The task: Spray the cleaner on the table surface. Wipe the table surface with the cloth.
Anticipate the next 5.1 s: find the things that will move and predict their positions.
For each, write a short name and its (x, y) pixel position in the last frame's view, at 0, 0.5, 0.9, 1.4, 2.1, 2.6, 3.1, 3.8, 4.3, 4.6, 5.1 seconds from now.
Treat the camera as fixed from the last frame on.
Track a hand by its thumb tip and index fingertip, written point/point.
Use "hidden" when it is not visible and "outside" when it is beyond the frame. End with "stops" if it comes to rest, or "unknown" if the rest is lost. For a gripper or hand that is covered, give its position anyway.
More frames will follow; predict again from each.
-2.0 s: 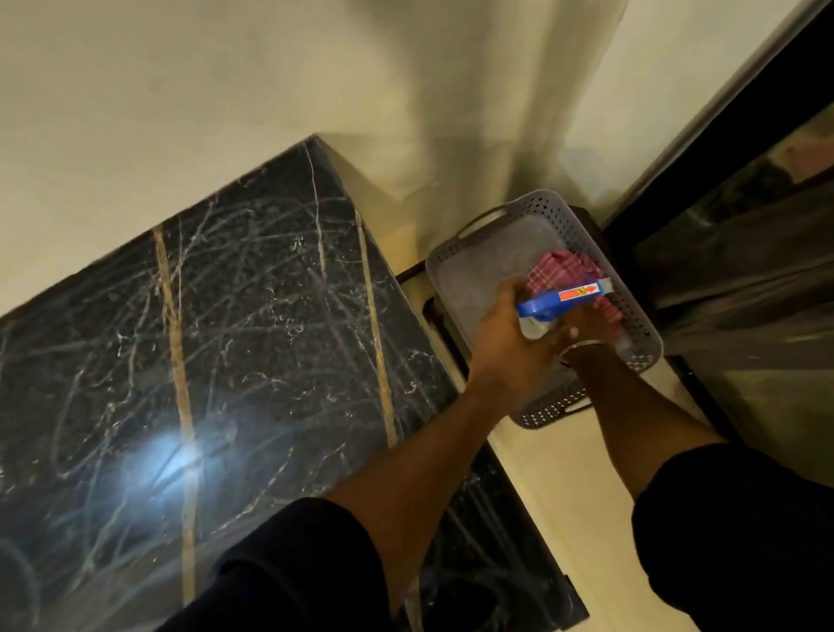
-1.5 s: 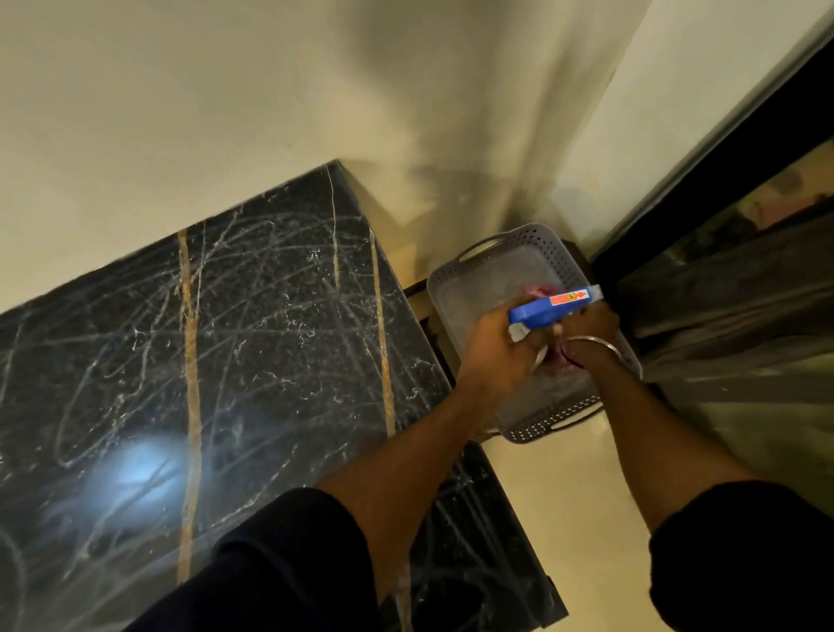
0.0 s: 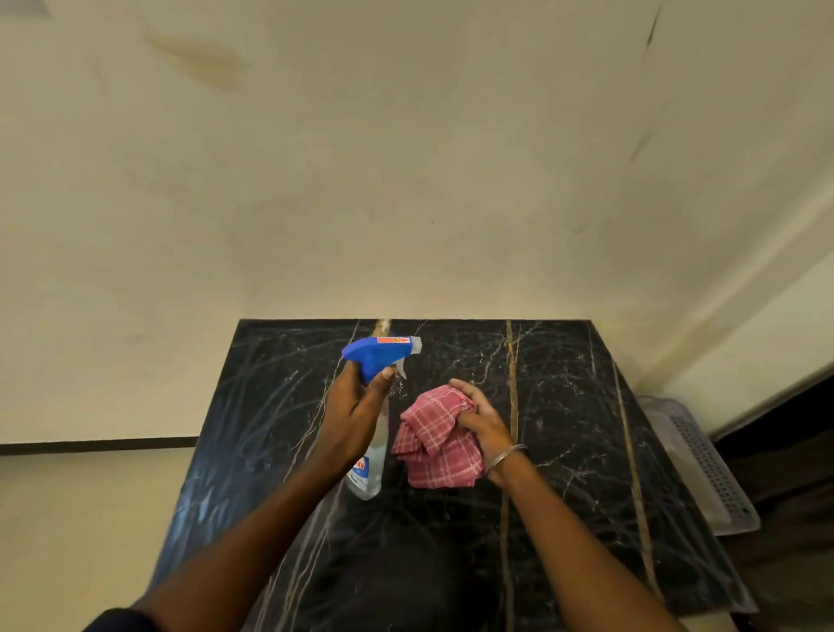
Clear spray bottle with blue trigger head: (373, 420) (356, 410) (350, 397) (337, 392) (314, 443) (306, 473) (305, 477) (321, 458) (271, 398) (242, 363) (230, 336)
Pink checked cloth: (438, 439) (427, 382) (453, 359) (434, 375) (437, 383) (423, 415) (422, 420) (435, 401) (398, 325) (341, 333) (288, 321)
left hand: (389, 369)/(391, 368) (367, 363)/(373, 359) (358, 350)/(362, 347) (343, 342)/(348, 338) (374, 395)/(353, 396) (355, 413)/(342, 414) (349, 410)/(340, 411) (354, 388)/(343, 399) (286, 362)/(277, 366) (258, 327)/(253, 333) (257, 315)/(253, 316)
right hand: (451, 419)/(446, 387) (468, 391)/(457, 355) (484, 362)/(479, 346) (479, 360)/(462, 348) (452, 388)/(447, 378) (430, 433)/(436, 408) (429, 435)/(436, 410) (436, 422)/(441, 398) (399, 343)/(411, 310) (358, 345)/(368, 324) (296, 361)/(300, 327)

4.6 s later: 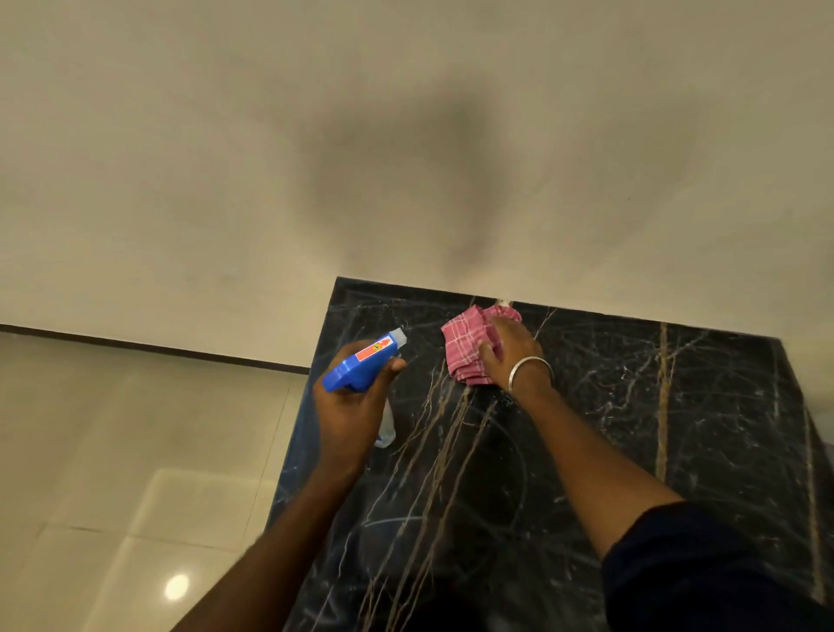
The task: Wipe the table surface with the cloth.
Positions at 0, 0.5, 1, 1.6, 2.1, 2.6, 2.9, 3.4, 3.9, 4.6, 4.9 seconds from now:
Clear spray bottle with blue trigger head: (369, 401) (356, 362) (362, 359) (380, 355) (374, 357) (362, 369) (327, 402) (300, 438) (286, 452) (290, 470) (275, 474)
Pink checked cloth: (474, 343) (412, 319) (355, 307) (494, 324) (378, 317) (484, 330) (389, 320) (471, 351) (348, 336) (415, 365) (335, 352)
left hand: (395, 361)/(378, 348) (391, 339)/(382, 330) (395, 336)/(389, 322) (411, 338)/(394, 320) (403, 338)/(389, 320) (384, 347)/(380, 328) (374, 349)/(365, 346) (349, 365)/(340, 376) (335, 373)/(324, 390) (339, 394)/(327, 409) (321, 394)/(308, 412)
right hand: (480, 343)/(492, 314) (399, 342)/(407, 301) (349, 331)/(341, 293) (480, 338)/(486, 305) (370, 344)/(365, 306) (471, 347)/(476, 313) (373, 354)/(376, 306) (461, 368)/(465, 336) (328, 379)/(336, 322) (393, 382)/(411, 344) (318, 390)/(320, 339)

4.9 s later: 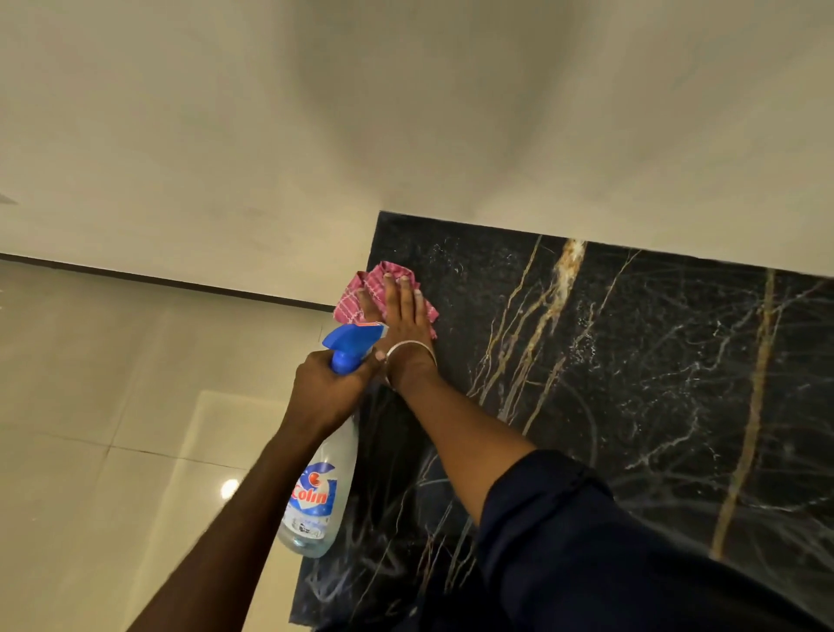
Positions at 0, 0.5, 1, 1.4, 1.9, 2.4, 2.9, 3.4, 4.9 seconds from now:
Clear spray bottle with blue trigger head: (332, 439) (351, 459) (331, 490) (344, 476) (321, 487) (350, 502) (324, 522) (299, 526) (271, 550)
Pink checked cloth: (383, 300) (528, 349) (390, 340) (520, 384) (399, 371) (522, 402) (397, 399) (510, 431) (391, 460)
left hand: (377, 352)/(363, 371) (403, 378)/(390, 387) (381, 400)/(364, 411) (393, 395)/(381, 402) (371, 402)/(357, 409) (399, 418)/(386, 424) (378, 433)/(363, 443) (360, 445)/(348, 449) (334, 461)/(321, 470)
right hand: (366, 342)/(366, 285) (512, 371)/(521, 331) (372, 380)/(371, 329) (503, 407)/(512, 366) (368, 408)/(381, 361) (500, 424)/(520, 379) (367, 439)/(380, 386) (484, 451)/(509, 407) (368, 501)/(387, 442)

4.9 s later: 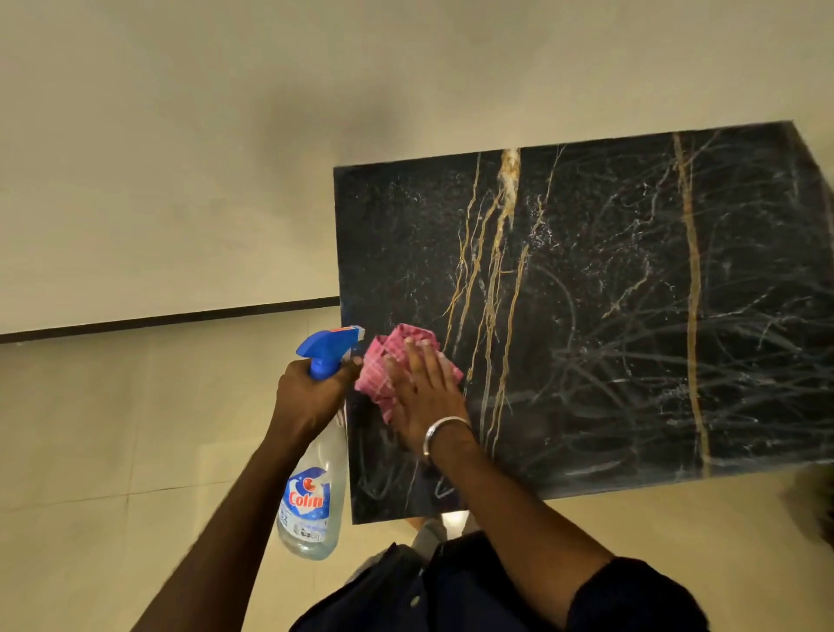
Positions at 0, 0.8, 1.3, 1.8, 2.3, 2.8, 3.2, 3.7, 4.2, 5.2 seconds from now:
Clear spray bottle with blue trigger head: (319, 443) (327, 445) (318, 439) (312, 448) (328, 439) (351, 417) (371, 419) (390, 409) (398, 405) (414, 356)
Pink checked cloth: (404, 366) (387, 392) (472, 404) (384, 446) (461, 429) (551, 427) (481, 413) (584, 385) (471, 372) (501, 326)
left hand: (353, 356)/(344, 373) (360, 360)/(348, 369) (348, 355)/(337, 364) (344, 362)/(336, 373) (364, 354)/(355, 363) (397, 335)/(387, 343) (421, 343)/(408, 349) (439, 335)/(424, 335) (441, 325)/(428, 333) (457, 280)/(439, 288)
right hand: (393, 407)/(396, 351) (349, 436)/(361, 381) (449, 441)/(469, 390) (366, 495)/(364, 433) (439, 471)/(456, 413) (543, 463)/(547, 413) (457, 454)/(471, 396) (569, 413)/(582, 372) (438, 397)/(448, 348) (478, 346)/(478, 309)

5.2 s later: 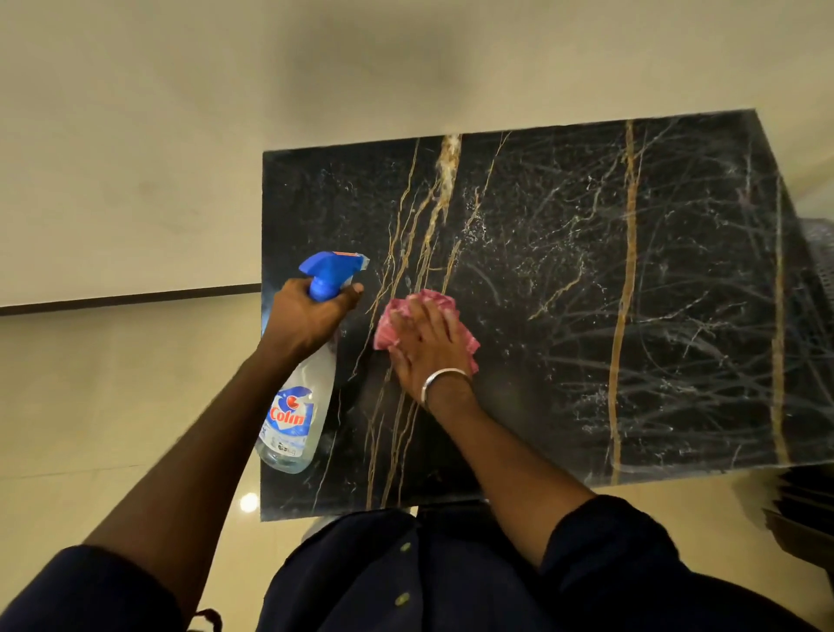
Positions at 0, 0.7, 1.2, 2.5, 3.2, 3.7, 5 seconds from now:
Clear spray bottle with blue trigger head: (308, 362) (291, 341) (296, 315) (317, 274) (361, 221) (378, 221) (401, 247)
Pink checked cloth: (422, 327) (383, 317) (500, 270) (433, 227) (429, 201) (571, 163) (460, 214)
left hand: (353, 284)/(342, 290) (341, 263)/(331, 272) (345, 243)/(338, 251) (353, 200)/(345, 213) (385, 146)/(373, 173) (410, 146)/(391, 169) (440, 164)/(414, 194)
right hand: (396, 347)/(400, 308) (349, 334)/(356, 301) (466, 267)/(489, 245) (418, 235)/(432, 213) (404, 209)/(409, 185) (542, 157)/(554, 140) (434, 229)/(435, 202)

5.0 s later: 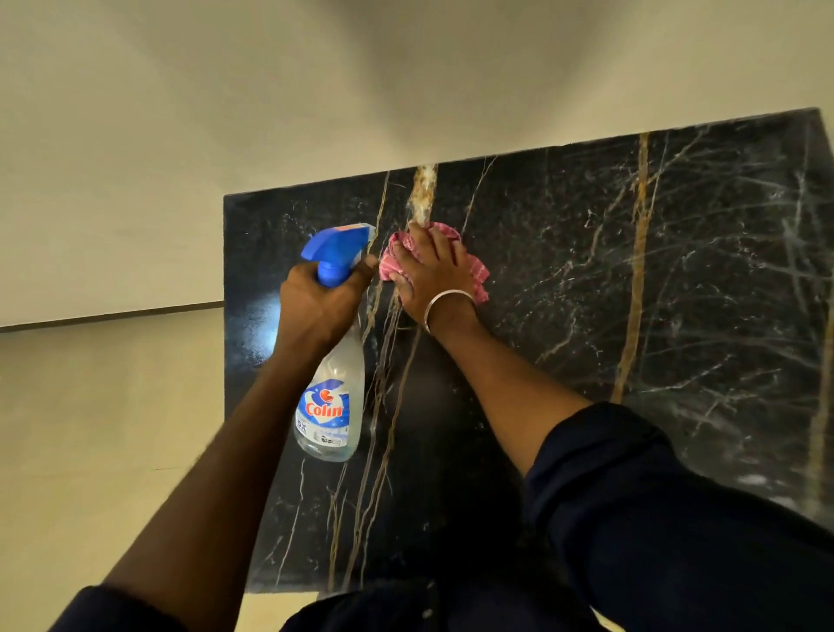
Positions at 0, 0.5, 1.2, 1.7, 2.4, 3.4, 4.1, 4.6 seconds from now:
Clear spray bottle with blue trigger head: (332, 347) (358, 347) (382, 356) (394, 374) (429, 399) (428, 439) (429, 422) (427, 410)
Pink checked cloth: (434, 261) (585, 248) (592, 252) (502, 317) (591, 327) (578, 361) (568, 342) (542, 309)
left hand: (371, 252)/(355, 273) (398, 255)/(384, 272) (425, 264)/(406, 272) (442, 283)/(421, 298) (511, 350)/(495, 336) (518, 374)/(479, 362) (515, 353)/(479, 341) (504, 334)/(476, 320)
right hand: (404, 281)/(406, 247) (549, 241)/(568, 206) (560, 257)/(558, 220) (468, 331)/(463, 297) (618, 320)/(591, 298) (621, 339)/(576, 307) (610, 313)/(571, 297) (514, 303)/(519, 265)

